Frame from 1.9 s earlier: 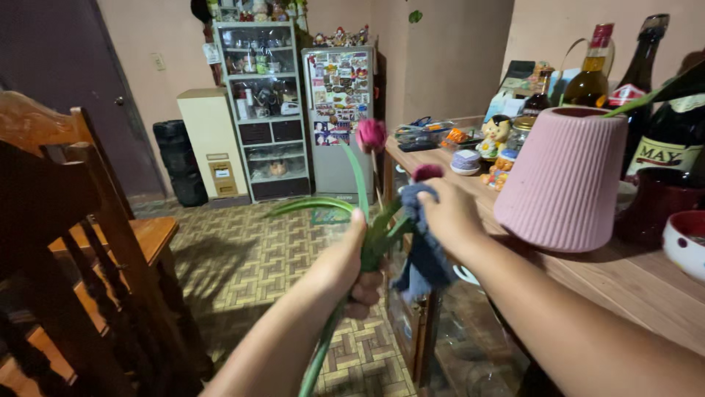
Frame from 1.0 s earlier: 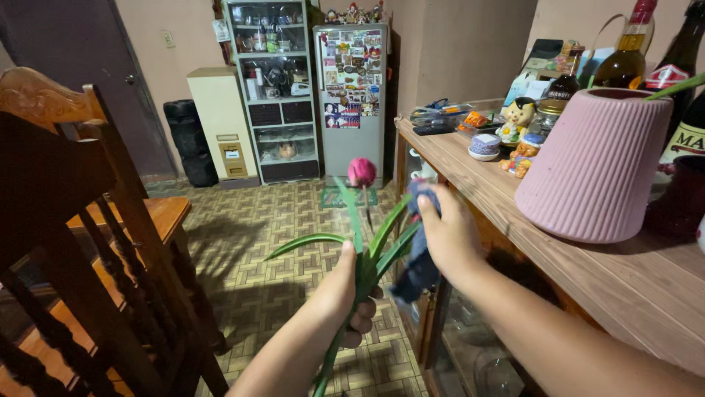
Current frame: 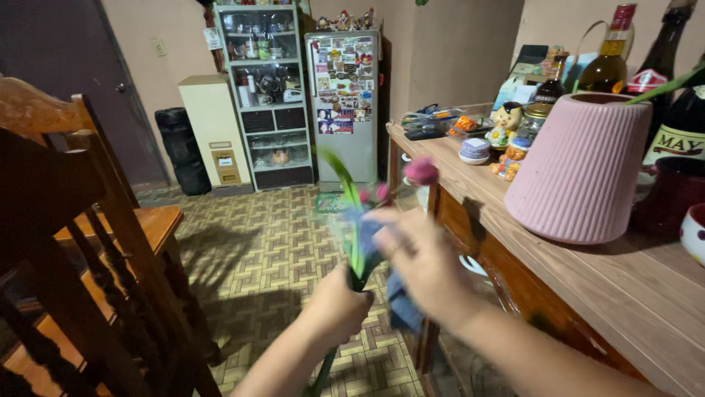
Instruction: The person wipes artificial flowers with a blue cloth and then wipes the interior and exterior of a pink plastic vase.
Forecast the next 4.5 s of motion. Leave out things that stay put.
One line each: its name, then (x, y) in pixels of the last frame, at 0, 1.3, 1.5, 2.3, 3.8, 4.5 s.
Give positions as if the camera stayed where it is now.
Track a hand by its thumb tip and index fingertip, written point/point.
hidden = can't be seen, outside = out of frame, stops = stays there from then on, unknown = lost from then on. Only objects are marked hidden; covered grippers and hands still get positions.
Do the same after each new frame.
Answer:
bunch of pink artificial flowers: (356, 248) (346, 241) (346, 235) (344, 225) (352, 219) (375, 230)
blue cloth: (394, 281) (449, 234) (396, 270) (403, 332) (438, 258) (394, 272)
left hand: (369, 295)/(359, 282) (350, 281)/(333, 259) (351, 261)/(348, 263) (351, 258)/(361, 263) (355, 238)/(372, 260) (364, 257)/(374, 291)
right hand: (381, 236)/(373, 221) (459, 188)/(467, 190) (385, 239)/(385, 222) (381, 295)/(376, 285) (441, 204)/(438, 195) (408, 247)/(400, 219)

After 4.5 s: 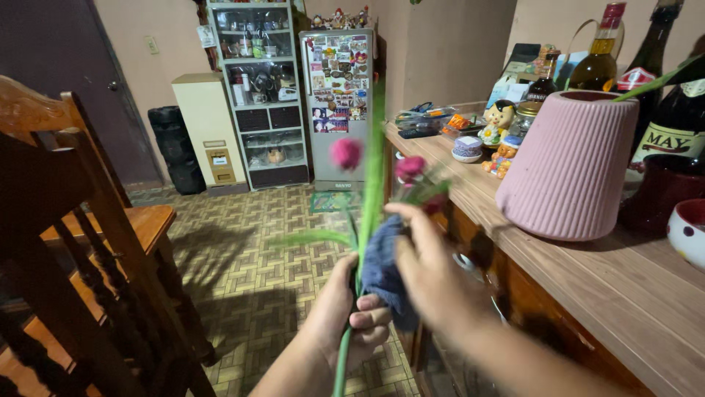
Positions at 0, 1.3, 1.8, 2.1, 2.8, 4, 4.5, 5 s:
bunch of pink artificial flowers: (367, 226) (364, 218) (374, 214) (334, 219) (354, 172) (352, 222) (366, 264) (344, 222)
blue cloth: (386, 268) (413, 250) (399, 247) (376, 261) (371, 230) (404, 260) (423, 314) (439, 228)
left hand: (357, 253)/(366, 287) (343, 248)/(347, 302) (360, 233)/(390, 269) (353, 230)/(372, 250) (380, 251)/(380, 242) (350, 273)/(355, 251) (368, 289)/(366, 249) (347, 268)/(338, 245)
right hand: (400, 243)/(392, 215) (434, 211)/(418, 215) (382, 239)/(386, 236) (358, 267)/(364, 264) (375, 220)/(363, 188) (377, 218)/(370, 203) (356, 244)/(348, 221) (450, 143)/(447, 128)

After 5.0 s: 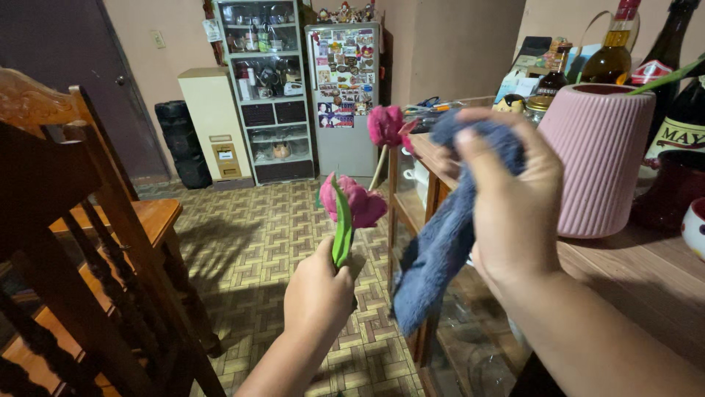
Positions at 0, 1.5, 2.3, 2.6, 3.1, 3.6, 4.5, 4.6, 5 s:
bunch of pink artificial flowers: (348, 218) (320, 218) (347, 220) (347, 219) (363, 231) (364, 253) (362, 201) (366, 216) (336, 233)
blue cloth: (446, 226) (462, 293) (430, 296) (420, 260) (461, 286) (429, 339) (391, 252) (432, 324) (443, 291)
left hand: (351, 265)/(342, 241) (334, 255)/(343, 258) (360, 259)/(366, 252) (357, 264)/(364, 252) (371, 278)/(376, 270) (370, 297)/(374, 280) (370, 289)/(380, 274) (372, 296)/(384, 280) (350, 273)/(362, 269)
right hand: (459, 139)/(456, 124) (408, 200)/(388, 189) (383, 213)/(379, 197) (424, 185)/(421, 173) (417, 191)/(412, 186) (413, 292)/(395, 274) (355, 266)/(365, 237) (359, 267)/(373, 260) (407, 211)/(403, 222)

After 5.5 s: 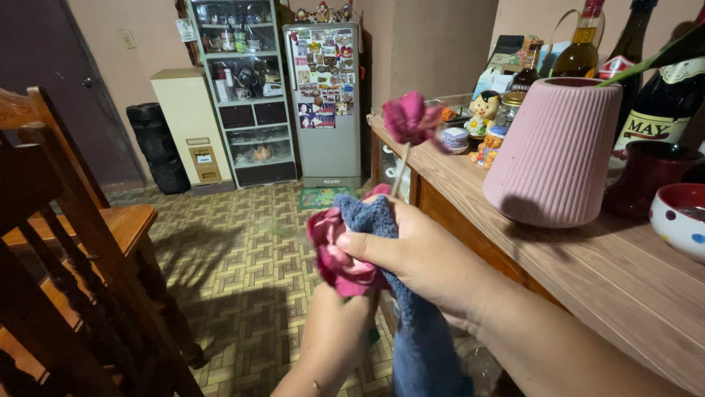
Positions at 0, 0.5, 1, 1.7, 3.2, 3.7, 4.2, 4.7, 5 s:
bunch of pink artificial flowers: (336, 251) (314, 233) (333, 299) (345, 247) (337, 178) (319, 203) (338, 211) (324, 200) (337, 185)
blue cloth: (416, 314) (418, 282) (366, 265) (405, 299) (355, 288) (404, 294) (409, 219) (431, 260) (368, 252)
left hand: (370, 281)/(369, 287) (337, 279)/(346, 276) (356, 285)/(363, 279) (359, 258)/(361, 258) (347, 248)/(342, 237) (343, 247)/(344, 241) (335, 271)/(340, 262) (332, 248)/(342, 244) (360, 249)/(368, 241)
right hand: (343, 233)/(338, 218) (386, 186)/(389, 198) (331, 278)/(318, 258) (360, 229)/(361, 204) (341, 268)/(345, 259) (345, 210)/(345, 201) (380, 163)/(376, 166) (424, 160)/(424, 161) (351, 229)/(352, 209)

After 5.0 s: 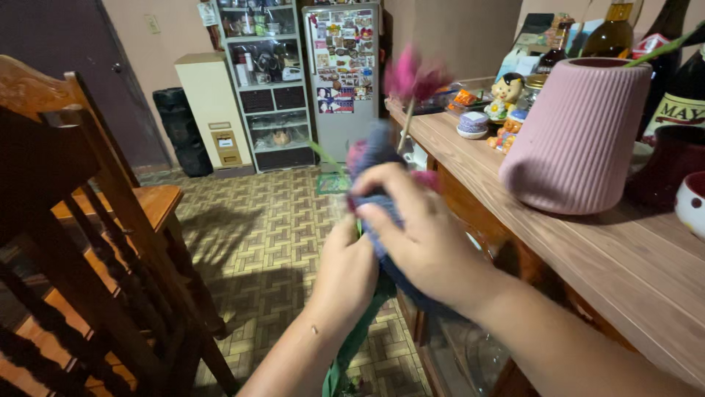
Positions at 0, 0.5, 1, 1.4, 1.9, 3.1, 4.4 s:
bunch of pink artificial flowers: (357, 163) (364, 188) (311, 203) (374, 230) (360, 229) (376, 270) (404, 254)
blue cloth: (386, 226) (406, 292) (487, 187) (434, 215) (456, 239) (504, 268) (447, 247)
left hand: (378, 226)/(386, 218) (355, 251)/(361, 224) (326, 239)/(337, 241) (367, 285)/(356, 242) (372, 255)/(365, 233) (344, 308)/(360, 264) (405, 286)/(417, 253)
right hand: (370, 204)/(371, 184) (394, 199)/(381, 200) (552, 96)/(540, 91) (471, 110)/(455, 110) (482, 178)/(468, 173) (446, 166)/(449, 184) (434, 157)/(434, 140)

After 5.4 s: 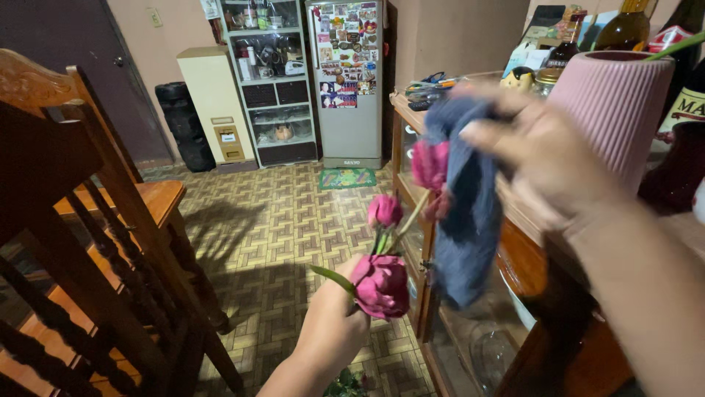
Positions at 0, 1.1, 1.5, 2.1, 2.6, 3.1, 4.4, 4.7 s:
bunch of pink artificial flowers: (382, 262) (375, 261) (331, 253) (342, 240) (334, 243) (354, 248) (382, 255) (390, 188)
blue cloth: (465, 204) (436, 286) (531, 195) (523, 239) (489, 257) (455, 281) (525, 183) (451, 211)
left hand: (372, 298)/(386, 267) (377, 299)/(379, 265) (335, 278)/(342, 257) (352, 266)/(353, 240) (343, 276)/(345, 245) (344, 289)/(353, 244) (370, 293)/(369, 248) (396, 211)/(399, 189)
right hand: (474, 131)/(457, 97) (426, 182)/(406, 184) (539, 110)/(514, 120) (478, 163)/(474, 157) (464, 173)/(463, 167) (427, 202)/(399, 197) (501, 103)/(488, 90) (477, 93)/(453, 82)

